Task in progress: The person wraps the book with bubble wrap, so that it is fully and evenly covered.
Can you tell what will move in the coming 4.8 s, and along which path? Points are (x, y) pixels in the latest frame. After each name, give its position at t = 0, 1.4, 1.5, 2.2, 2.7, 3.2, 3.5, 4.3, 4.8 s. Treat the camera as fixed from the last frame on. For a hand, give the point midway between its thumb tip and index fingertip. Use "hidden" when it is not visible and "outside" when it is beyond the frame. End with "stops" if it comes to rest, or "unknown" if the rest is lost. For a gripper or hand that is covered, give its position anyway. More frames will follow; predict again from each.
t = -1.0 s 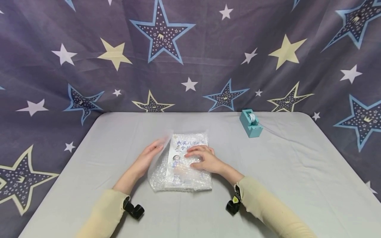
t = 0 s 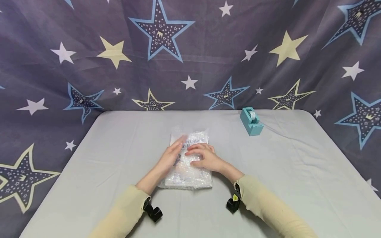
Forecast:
left hand: (181, 139) (186, 150) (185, 150) (186, 152) stops
right hand: (185, 159) (187, 158) (186, 158) (190, 157) (191, 152) (195, 151) (196, 152) (200, 147) (217, 135)

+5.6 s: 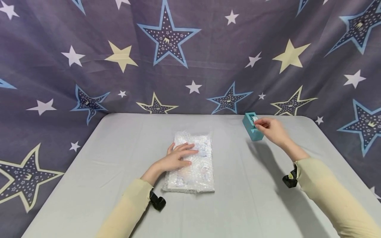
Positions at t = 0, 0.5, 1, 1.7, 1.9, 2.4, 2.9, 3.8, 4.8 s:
right hand: (250, 124) (258, 124) (257, 126) (256, 126) (257, 125) (251, 128) (251, 130) (255, 126) (256, 127)

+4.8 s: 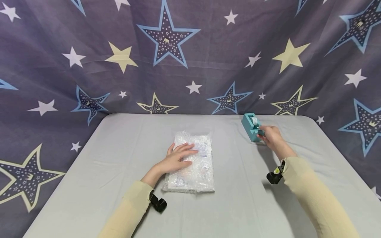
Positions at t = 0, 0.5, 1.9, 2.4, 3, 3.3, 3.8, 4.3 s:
right hand: (256, 127) (257, 128) (256, 134) (256, 134) (257, 134) (256, 136) (255, 137) (261, 138)

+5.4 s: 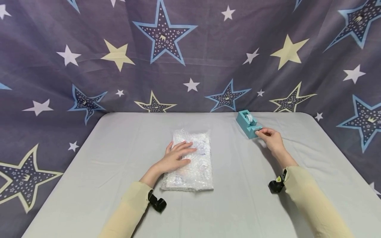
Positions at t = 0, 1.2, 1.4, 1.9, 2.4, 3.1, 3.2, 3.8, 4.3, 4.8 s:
piece of clear tape: hidden hidden hidden (258, 137) (256, 139) (232, 143) (228, 143) (213, 149) (203, 150) (201, 151)
right hand: (253, 132) (255, 132) (255, 132) (255, 135) (252, 136) (227, 144) (224, 144) (209, 149) (200, 151) (196, 149)

